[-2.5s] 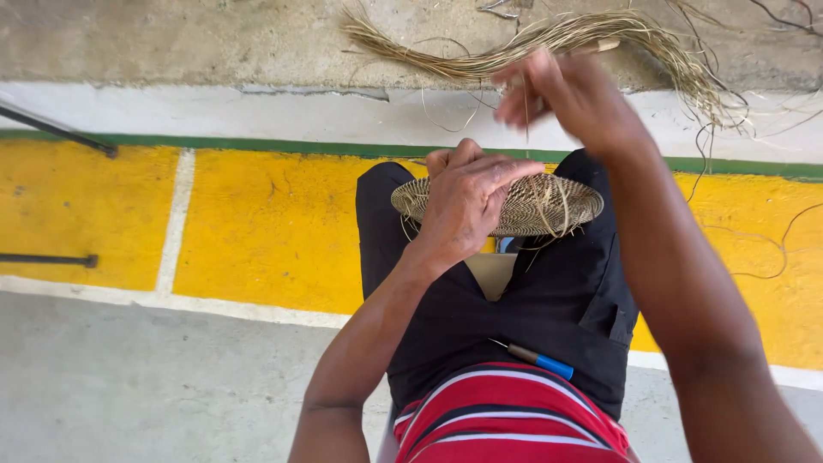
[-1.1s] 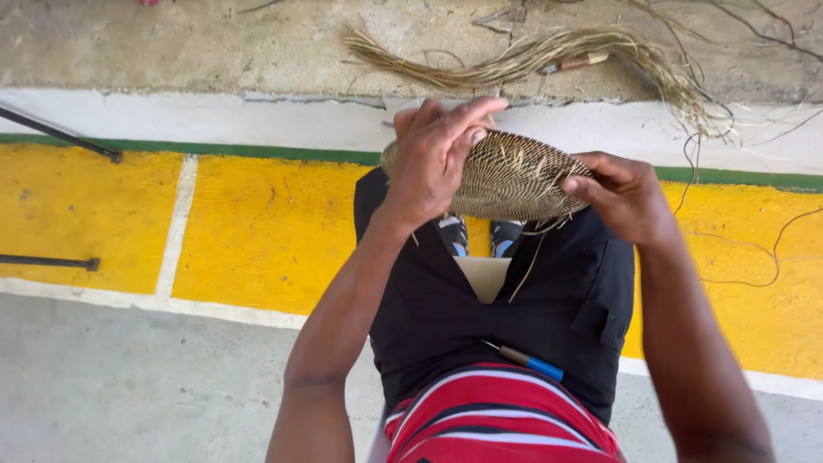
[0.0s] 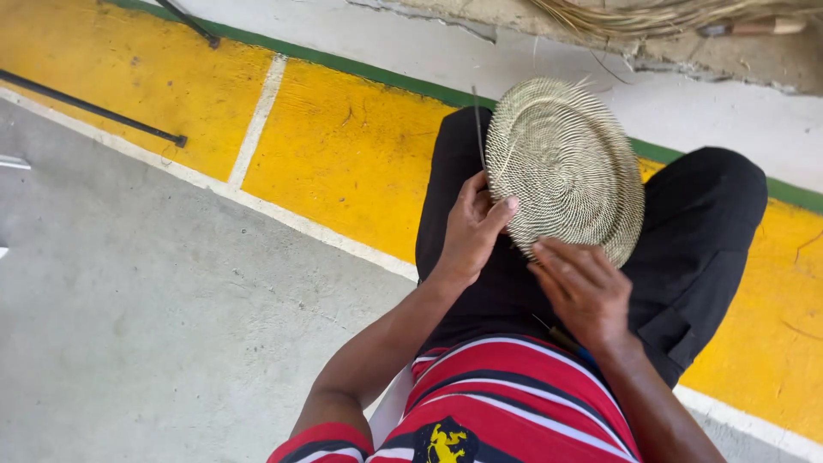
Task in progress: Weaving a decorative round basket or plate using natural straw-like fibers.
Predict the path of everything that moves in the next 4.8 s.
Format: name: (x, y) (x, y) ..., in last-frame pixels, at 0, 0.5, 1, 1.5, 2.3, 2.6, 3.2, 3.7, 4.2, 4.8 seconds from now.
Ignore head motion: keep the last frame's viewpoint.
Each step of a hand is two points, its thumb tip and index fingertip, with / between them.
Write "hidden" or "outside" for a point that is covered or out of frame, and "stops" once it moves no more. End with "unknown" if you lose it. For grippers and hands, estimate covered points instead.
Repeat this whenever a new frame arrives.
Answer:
round woven straw plate: (563, 176) (593, 127) (580, 157) (603, 177) (640, 149) (639, 145) (645, 160) (704, 124) (674, 145) (627, 134)
left hand: (507, 198)/(500, 173) (466, 119)/(478, 121) (471, 123)/(475, 135) (520, 134)/(525, 131) (496, 107)/(512, 93) (518, 148)/(523, 152) (523, 162)/(521, 175) (551, 187)/(551, 197) (554, 187)/(564, 204) (504, 162)/(516, 174)
right hand: (536, 267)/(537, 248) (739, 180)/(731, 167) (702, 210)/(700, 220) (759, 167)/(770, 149) (791, 159)/(773, 163) (786, 175)/(762, 160) (775, 195)/(755, 168) (813, 199)/(785, 171) (798, 202)/(776, 175) (722, 209)/(730, 195)

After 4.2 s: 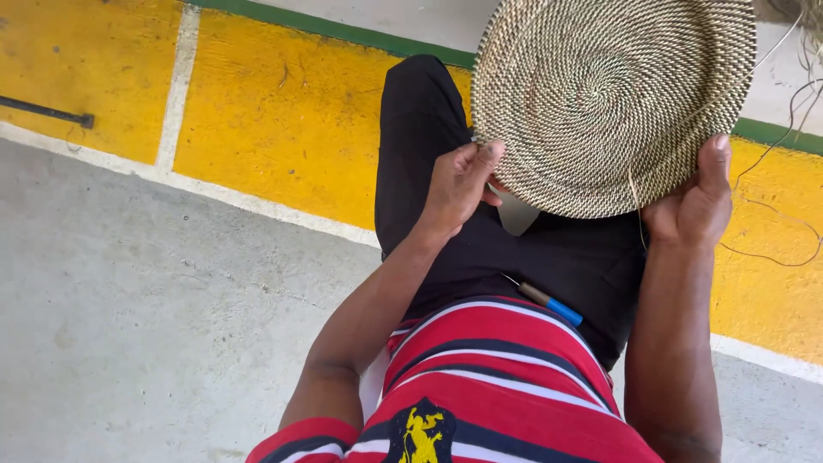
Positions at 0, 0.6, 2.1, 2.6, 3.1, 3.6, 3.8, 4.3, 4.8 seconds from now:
round woven straw plate: (610, 87) (564, 79) (557, 108) (539, 111) (545, 76) (572, 80) (569, 79) (515, 149) (562, 122)
single straw weaving strand: hidden hidden hidden hidden hidden (672, 113) (686, 94) (635, 149) (641, 14)
left hand: (496, 143)/(507, 160) (441, 121)/(456, 133) (506, 68)/(476, 26) (463, 21)/(454, 13) (460, 46)/(453, 30) (521, 138)/(514, 113) (566, 194)/(561, 163) (552, 138)/(579, 113) (566, 122)/(570, 100)
right hand: (725, 135)/(704, 110) (657, 150)/(664, 134) (685, 146)/(670, 149) (664, 150)/(658, 144) (694, 69)/(692, 56) (580, 116)/(582, 83) (602, 128)/(595, 104) (598, 193)/(590, 165) (721, 118)/(763, 90)

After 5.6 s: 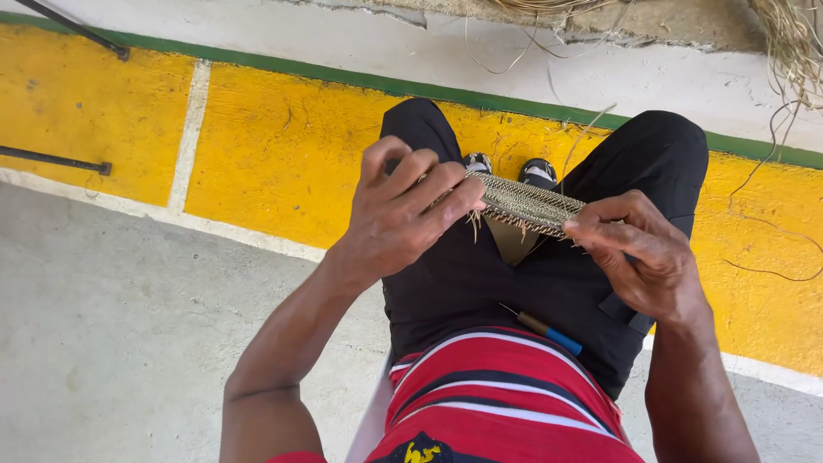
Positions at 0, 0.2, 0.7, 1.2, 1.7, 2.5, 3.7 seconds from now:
round woven straw plate: (508, 201) (505, 203) (505, 202) (508, 196) (522, 192) (529, 188) (527, 180)
single straw weaving strand: (585, 129) (585, 133) (567, 124) (565, 112) (570, 104) (573, 99) (587, 70)
left hand: (479, 206)/(478, 189) (485, 196)/(487, 180) (495, 187)/(488, 165) (510, 181)/(471, 171) (519, 187)/(485, 181) (543, 183)/(549, 166) (572, 148)/(585, 136)
right hand: (578, 245)/(570, 233) (578, 248)/(565, 233) (588, 232)/(565, 211) (581, 214)/(563, 196) (585, 210)/(569, 188) (594, 196)/(601, 181) (613, 175)/(616, 164)

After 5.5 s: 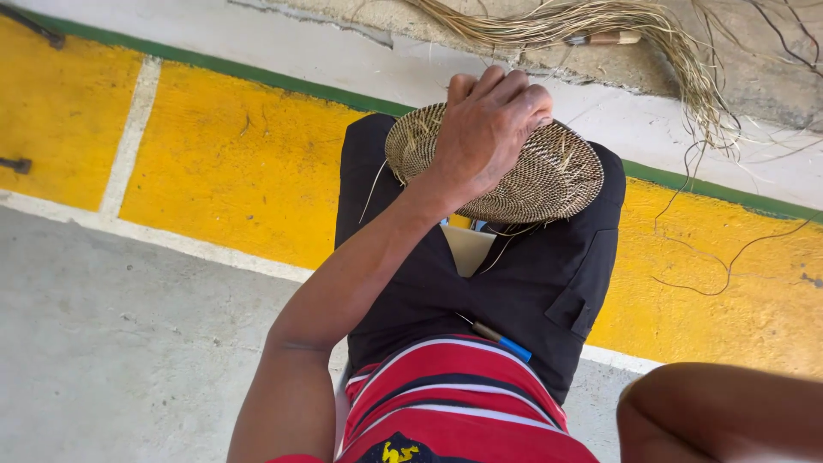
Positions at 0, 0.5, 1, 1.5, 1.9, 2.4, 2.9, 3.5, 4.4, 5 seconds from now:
round woven straw plate: (495, 165) (497, 170) (500, 173) (501, 172) (508, 178) (511, 209) (525, 210) (521, 188) (530, 177) (522, 173)
single straw weaving strand: hidden (552, 104) (666, 220) (688, 185) (609, 184) (560, 316) (549, 238) (596, 146) (546, 120) (693, 112)
left hand: (545, 121)/(543, 111) (559, 157)/(560, 134) (541, 141)/(548, 131) (537, 144)/(543, 135) (534, 155)/(538, 145) (516, 239)/(515, 220) (529, 236)/(535, 225) (569, 156)/(574, 151) (569, 131)/(571, 129) (569, 128)/(571, 129)

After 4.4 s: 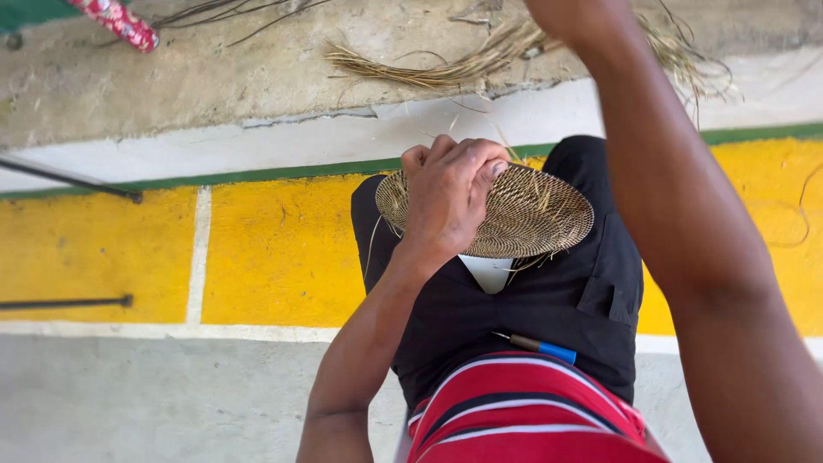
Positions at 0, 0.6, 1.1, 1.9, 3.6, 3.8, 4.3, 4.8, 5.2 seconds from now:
single straw weaving strand: (508, 144) (618, 108) (619, 139) (621, 188) hidden (590, 144) (577, 182) (572, 197) (548, 163)
left hand: (505, 160)/(509, 157) (511, 155)/(513, 154) (495, 147)/(523, 133) (538, 137)/(530, 139) (506, 183)/(540, 156) (498, 174)/(524, 148) (501, 182)/(523, 159) (515, 180)/(536, 160) (505, 163)/(528, 151)
right hand: (523, 1)/(527, 29) (524, 92)/(527, 100) unknown

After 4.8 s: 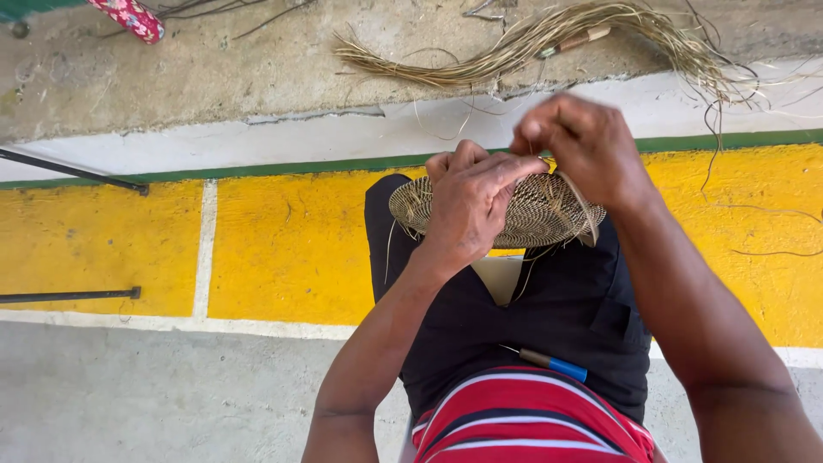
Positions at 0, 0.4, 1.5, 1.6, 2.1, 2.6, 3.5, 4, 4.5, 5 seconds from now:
round woven straw plate: (498, 210) (485, 212) (480, 202) (477, 198) (485, 201) (488, 207) (485, 208) (502, 206) stops
single straw weaving strand: (579, 199) (554, 165) (528, 125) (525, 122) (512, 96) (510, 89) (612, 234) (611, 261) (637, 295) (596, 178)
left hand: (520, 183)/(542, 162) (510, 165)/(534, 153) (508, 155)/(521, 147) (511, 152)/(519, 143) (527, 154)/(525, 144) (512, 164)/(513, 154) (502, 182)/(530, 150) (502, 189)/(539, 156) (506, 192)/(545, 161) (502, 184)/(538, 160)
right hand: (531, 111)/(528, 124) (538, 103)/(522, 96) unknown

